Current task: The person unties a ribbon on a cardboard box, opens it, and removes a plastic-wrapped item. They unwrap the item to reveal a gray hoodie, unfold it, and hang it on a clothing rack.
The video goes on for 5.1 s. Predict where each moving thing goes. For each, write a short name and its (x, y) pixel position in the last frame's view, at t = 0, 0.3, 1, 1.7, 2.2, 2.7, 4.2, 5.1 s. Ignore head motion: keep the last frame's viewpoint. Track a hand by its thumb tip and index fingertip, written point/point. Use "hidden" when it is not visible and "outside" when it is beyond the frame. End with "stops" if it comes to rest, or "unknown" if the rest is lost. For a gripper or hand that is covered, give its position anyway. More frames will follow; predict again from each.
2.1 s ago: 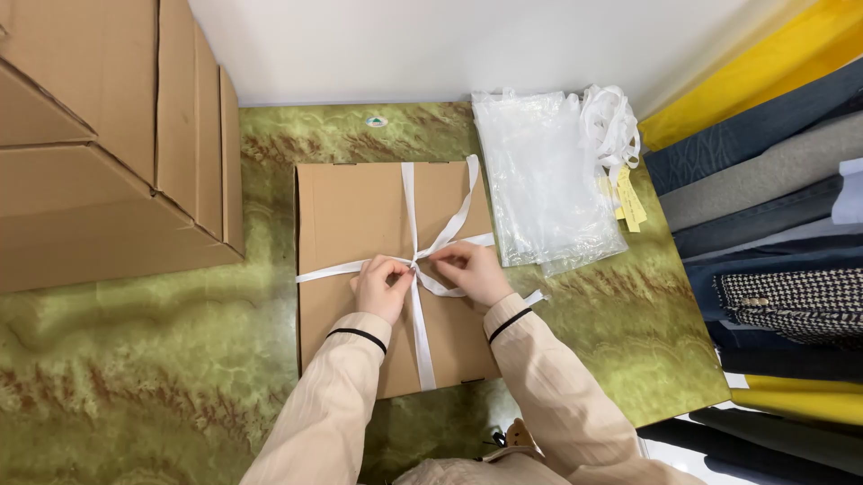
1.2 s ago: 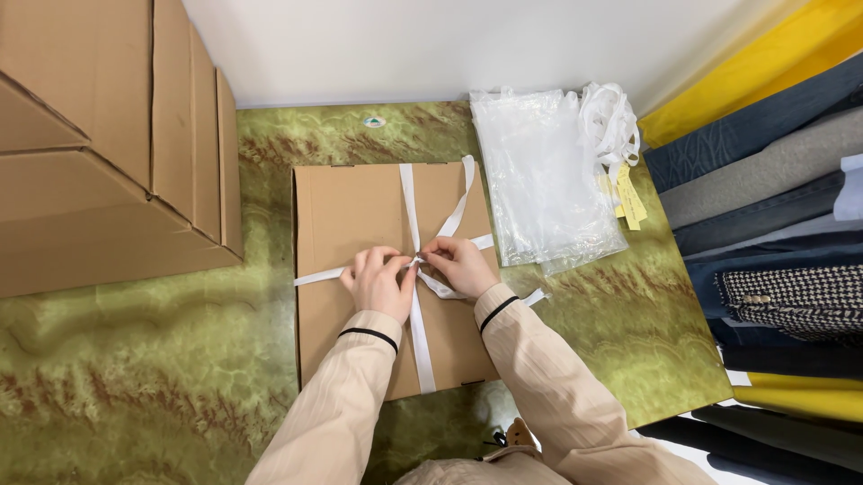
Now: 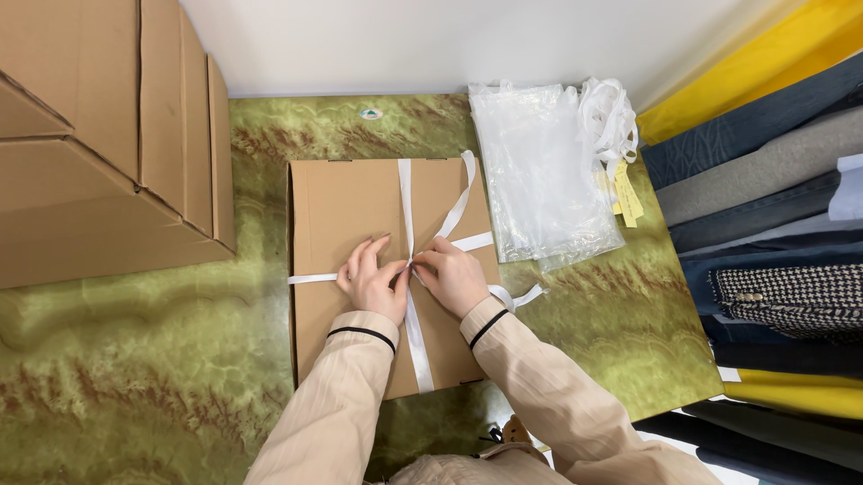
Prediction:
right hand: (420, 270)/(417, 264) (417, 271)/(416, 265) (414, 270)/(418, 270) (416, 266)/(415, 263) (416, 264)/(415, 259) (418, 263)/(416, 259) (429, 245)/(426, 240) (430, 241)/(429, 236)

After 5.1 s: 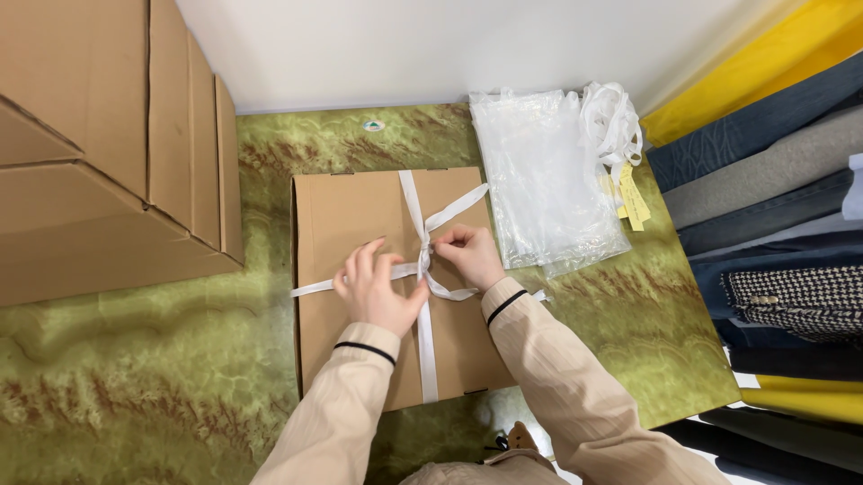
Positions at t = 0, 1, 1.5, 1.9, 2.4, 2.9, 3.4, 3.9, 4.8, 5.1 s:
long white ribbon: (423, 260) (432, 260) (426, 267) (433, 274) (432, 273) (420, 272) (423, 260) (417, 291) (446, 264) (474, 273)
left hand: (421, 282)/(400, 266) (436, 268)/(400, 258) (379, 289)/(379, 290) (394, 288)/(373, 270) (434, 266)/(430, 271) (281, 221)/(293, 226) (403, 300)/(401, 282) (407, 304)/(398, 296) (249, 338)/(207, 328) (393, 270)/(365, 220)
right hand: (433, 247)/(432, 243) (439, 244)/(435, 242) (464, 229)/(462, 226) (451, 224)/(448, 218) (454, 221)/(450, 220) (426, 252)/(433, 245) (533, 208)/(529, 198) (573, 187)/(576, 180) (435, 234)/(437, 257) (460, 199)/(467, 239)

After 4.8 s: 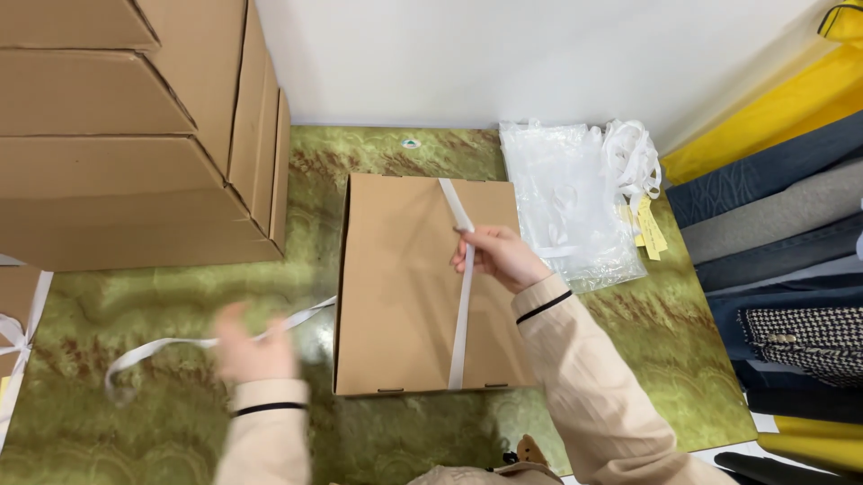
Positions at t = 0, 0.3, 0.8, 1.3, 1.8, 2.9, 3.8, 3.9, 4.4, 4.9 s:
long white ribbon: (467, 263) (497, 253) (552, 152) (551, 104) (549, 96) (471, 212) (849, 47) outside (560, 203) (657, 150)
left hand: (280, 317)/(245, 303) (420, 260)/(400, 212) (499, 200)/(515, 162) (519, 223)/(514, 249) (444, 150)/(438, 180) (569, 73)/(545, 116) (498, 247)/(495, 269) (477, 180)/(465, 221) (589, 179)/(608, 165) (535, 311)/(533, 321)
right hand: (460, 231)/(460, 252) (489, 186)/(493, 223) outside/(576, 69) outside outside (482, 221)/(505, 86) outside outside (474, 210)/(482, 188) (691, 84)/(618, 141)

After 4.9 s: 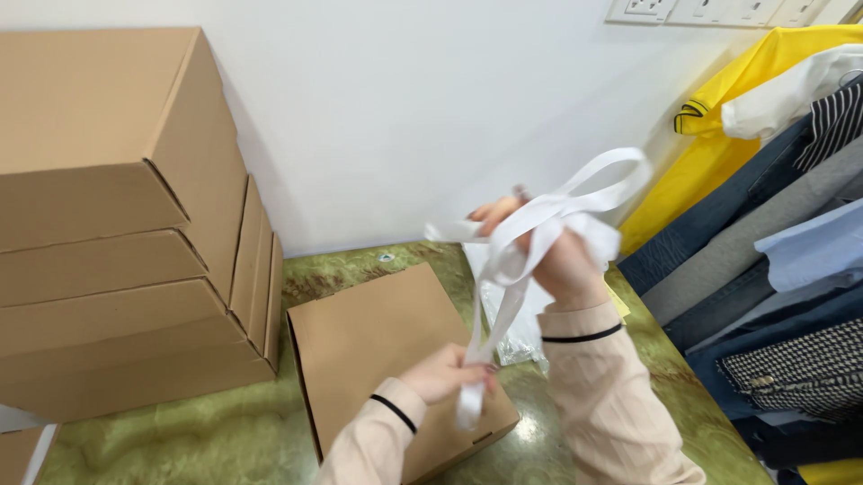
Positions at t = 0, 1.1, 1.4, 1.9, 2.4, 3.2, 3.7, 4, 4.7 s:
brown cardboard mailer box: (391, 370) (391, 370) (391, 370) (391, 370) (391, 370) (391, 370) (391, 370) (397, 369) (393, 403)
long white ribbon: (533, 236) (542, 348) (643, 290) (585, 205) (564, 230) (558, 226) (560, 238) (561, 245) (561, 245)
left hand: (493, 375)/(493, 385) (500, 333)/(496, 311) (484, 325)/(485, 321) (456, 316)/(457, 308) (455, 306)/(454, 296) (446, 316)/(446, 305) (419, 327)/(409, 317) (357, 404)/(323, 405) (271, 438)/(248, 479)
right hand: (523, 197)/(493, 235) (512, 340)/(504, 336) (605, 287)/(607, 288) (612, 223)/(603, 219) (566, 242)/(571, 236) (559, 223)/(561, 234) (565, 242)/(586, 224) (493, 244)/(502, 229) (410, 308)/(434, 301)

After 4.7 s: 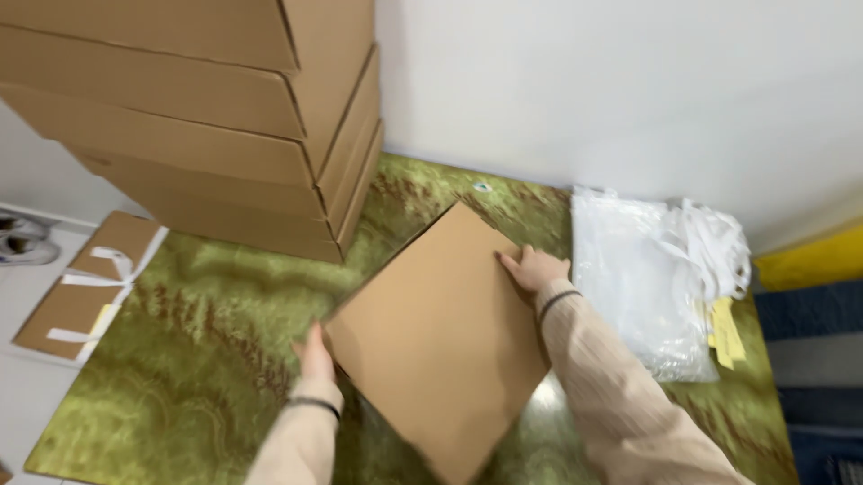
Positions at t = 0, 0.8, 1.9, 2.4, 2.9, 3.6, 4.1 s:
brown cardboard mailer box: (442, 337) (469, 275) (467, 277) (467, 285) (481, 281) (489, 193) (474, 208)
left hand: (323, 318)/(295, 341) (320, 195)/(320, 202) (354, 315)/(354, 316) (365, 319)/(352, 329) (366, 251)/(341, 260) (438, 83)/(374, 50) (431, 246)/(416, 228)
right hand: (497, 252)/(523, 254) (671, 229)/(645, 228) (580, 346)/(576, 346) (569, 343)/(584, 357) (677, 297)/(639, 325) (612, 113)/(696, 91) (524, 254)/(536, 232)

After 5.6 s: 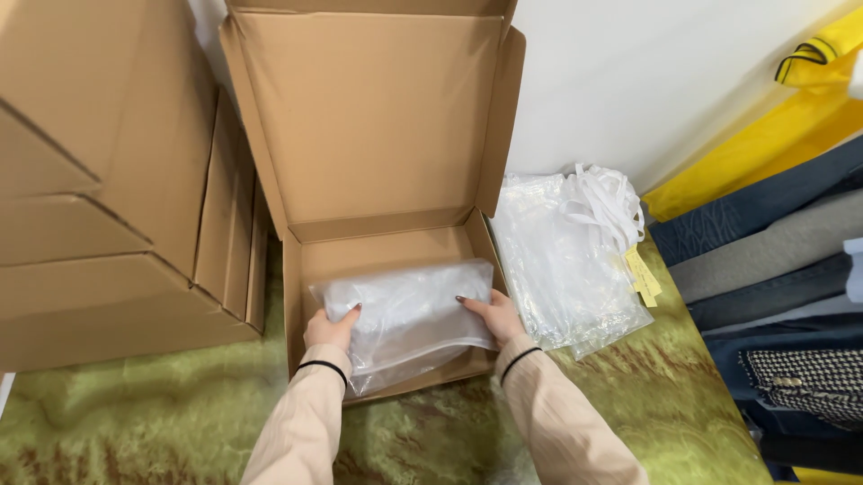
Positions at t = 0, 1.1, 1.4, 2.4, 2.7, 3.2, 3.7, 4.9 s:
brown cardboard mailer box: (384, 236) (384, 236) (384, 236) (392, 232) (409, 296) (410, 334) (407, 345) (422, 326)
gray garment in clear plastic bag: (405, 318) (153, 460) (122, 441) stops
left hand: (365, 309)/(340, 317) (69, 474)/(1, 474) (132, 417)/(128, 394) (260, 196)/(253, 190) (276, 358)/(198, 301) outside/(311, 423) (322, 405)/(278, 381) (256, 346)/(204, 303)
right hand: (457, 302)/(468, 296) (221, 484)/(254, 425) (299, 437)/(296, 396) (518, 185)/(514, 176) (562, 294)/(587, 240) (546, 446)/(548, 367) (532, 367)/(541, 329) (584, 301)/(620, 247)

